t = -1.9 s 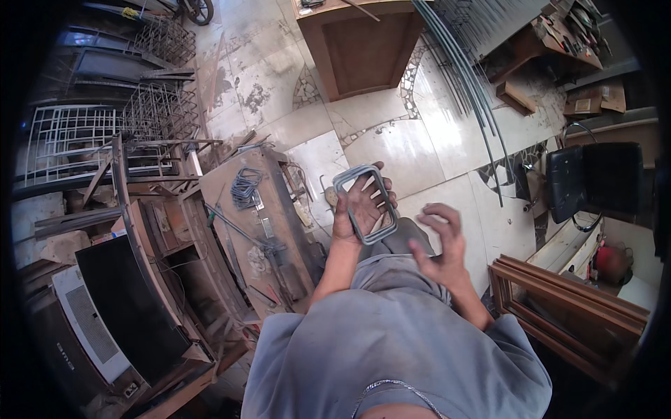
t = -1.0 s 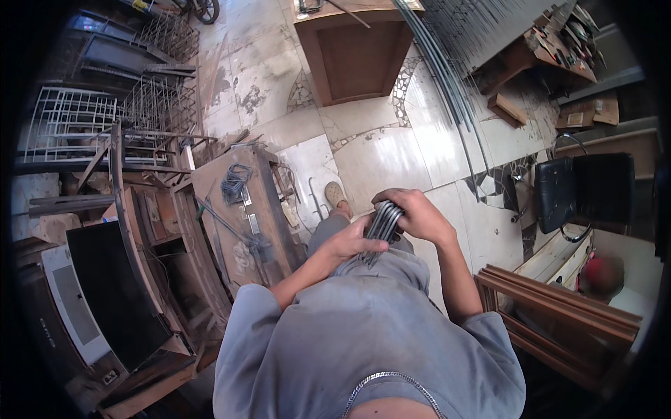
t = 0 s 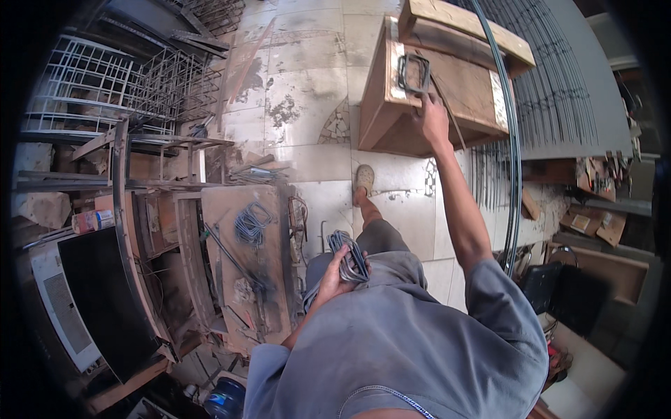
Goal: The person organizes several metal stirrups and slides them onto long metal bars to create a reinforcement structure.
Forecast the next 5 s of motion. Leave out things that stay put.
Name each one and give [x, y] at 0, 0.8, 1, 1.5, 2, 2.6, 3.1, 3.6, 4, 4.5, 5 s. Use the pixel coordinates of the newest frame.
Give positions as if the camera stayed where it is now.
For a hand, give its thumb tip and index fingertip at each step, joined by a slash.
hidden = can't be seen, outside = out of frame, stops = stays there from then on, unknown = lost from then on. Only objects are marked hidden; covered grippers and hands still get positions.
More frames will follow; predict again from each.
stack of rectangular metal stirrups: [348, 257] [346, 166] [345, 179] [340, 261] [366, 318] [383, 348] [381, 366] [378, 393] [417, 378] [454, 391] [469, 396]
stack of rectangular metal stirrups: [413, 73] [424, 43] [443, 37] [416, 233] [366, 322] hidden hidden hidden hidden hidden hidden
left hand: [342, 247]/[355, 252] [357, 166]/[351, 151] [355, 178]/[357, 165] [326, 270]/[351, 236] [347, 324]/[373, 288] [357, 357]/[382, 311] [369, 378]/[385, 348] [377, 406]/[385, 382] [398, 400]/[408, 374] [428, 397]/[458, 391] [460, 408]/[469, 393]
right hand: [413, 112]/[419, 95] [433, 43]/[431, 41] [447, 39]/[445, 36] [449, 214]/[422, 193] [358, 309]/[355, 289] [381, 340]/[366, 338] [383, 353]/[373, 336] [390, 388]/[374, 379] [431, 371]/[434, 357] [461, 382]/[462, 374] [478, 387]/[480, 380]

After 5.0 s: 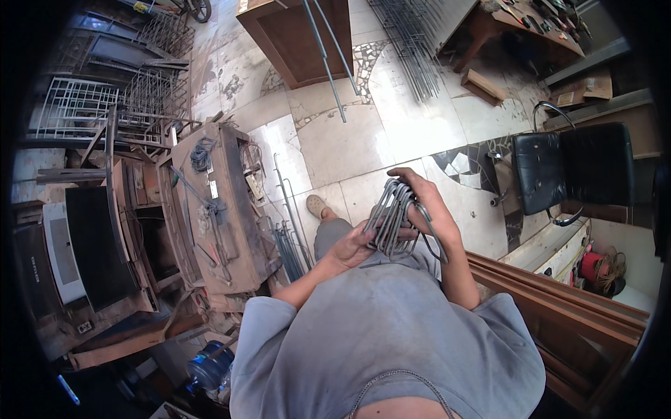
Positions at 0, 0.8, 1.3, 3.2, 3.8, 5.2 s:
stack of rectangular metal stirrups: [395, 217] [402, 228] [380, 228] [334, 168] [334, 125] [313, 41]
bundle of long metal bars: [318, 31] [318, 31] [318, 31] [318, 31] [318, 31] outside
left hand: [371, 232]/[403, 221] [391, 251]/[409, 229] [382, 240]/[396, 233] [326, 186]/[337, 156] [304, 132]/[343, 121] [326, 96]/[334, 109]
right hand: [411, 200]/[395, 172] [411, 219]/[409, 205] [390, 222]/[391, 204] [353, 174]/[347, 154] [352, 121]/[339, 107] [319, 32]/[299, 31]

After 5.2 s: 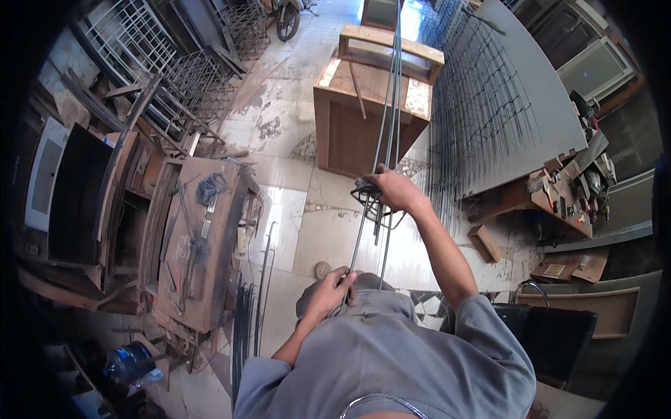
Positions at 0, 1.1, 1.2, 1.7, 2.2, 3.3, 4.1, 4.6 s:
stack of rectangular metal stirrups: [372, 198] [375, 167] [375, 178] [356, 257] [347, 286] [369, 262] [372, 209] [374, 196]
bundle of long metal bars: [394, 84] [396, 77] [392, 109] stops
left hand: [356, 273]/[356, 282] [363, 277]/[361, 276] [360, 269]/[355, 262] [367, 282]/[358, 278] [352, 309]/[344, 307] [361, 285]/[364, 278] [365, 218]/[354, 195] [364, 200]/[369, 185]
right hand: [382, 194]/[366, 177] [387, 163]/[371, 149] [388, 173]/[371, 158] [371, 263]/[359, 243] [360, 291]/[345, 276] [371, 277]/[352, 265] [377, 199]/[365, 193] [382, 204]/[378, 178]

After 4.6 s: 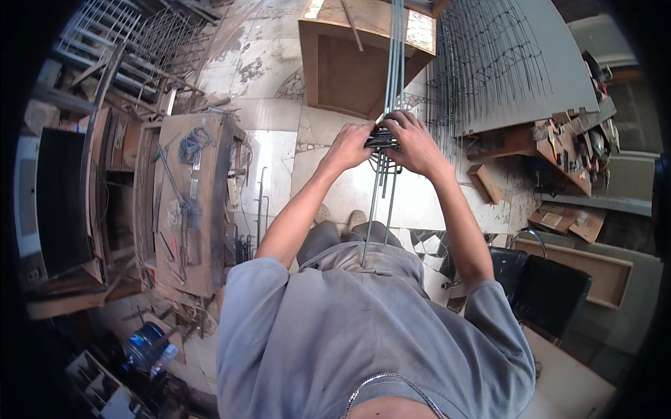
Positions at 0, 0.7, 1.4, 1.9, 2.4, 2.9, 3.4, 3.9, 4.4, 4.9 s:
stack of rectangular metal stirrups: [382, 141] [390, 143] [397, 145] [401, 146] [401, 147] [397, 148] [389, 147] stops
bundle of long metal bars: [396, 47] [396, 47] [396, 47] [407, 34] [409, 37] [407, 28] outside outside outside [411, 18]
left hand: [369, 144]/[373, 127] [365, 154]/[365, 137] [388, 162]/[374, 145] [389, 149]/[375, 147] [379, 148]/[374, 143] [376, 125]/[376, 133] [367, 130]/[367, 137] [357, 195]/[355, 204] [351, 192]/[356, 208] [359, 195]/[364, 208]
right hand: [391, 150]/[386, 120] [411, 149]/[381, 145] [412, 147]/[392, 145] [400, 185]/[394, 200] [408, 188]/[402, 202] [403, 185]/[400, 201] [393, 187]/[395, 202] [398, 175]/[391, 191] [401, 175]/[392, 194] [410, 180]/[397, 193]

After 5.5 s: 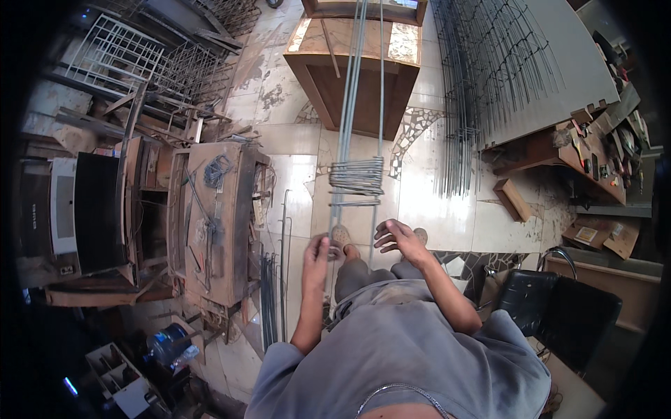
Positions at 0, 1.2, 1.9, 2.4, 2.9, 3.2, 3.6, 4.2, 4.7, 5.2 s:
bundle of long metal bars: [360, 52] [360, 52] [360, 52] [360, 52] outside outside outside outside outside outside
left hand: [325, 238]/[331, 236] [415, 26]/[402, 24] outside outside outside outside outside outside outside outside
right hand: [390, 220]/[380, 230] [506, 129]/[500, 132] [480, 10]/[478, 13] outside outside outside outside outside outside outside

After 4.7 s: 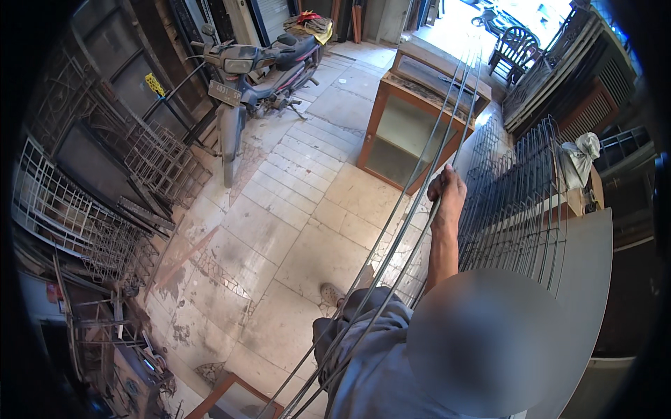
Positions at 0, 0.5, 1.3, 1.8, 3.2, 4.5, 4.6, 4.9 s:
bundle of long metal bars: [396, 246] [379, 277] [375, 269] [374, 270] [299, 339] outside stops
left hand: outside [301, 405]/[286, 407] [350, 354]/[340, 357] [345, 352]/[337, 358] [361, 332]/[350, 338] outside outside outside
right hand: [449, 166]/[443, 181] [426, 174]/[421, 188] [418, 202]/[427, 199] [423, 191]/[424, 193] [435, 181]/[428, 179] outside outside outside

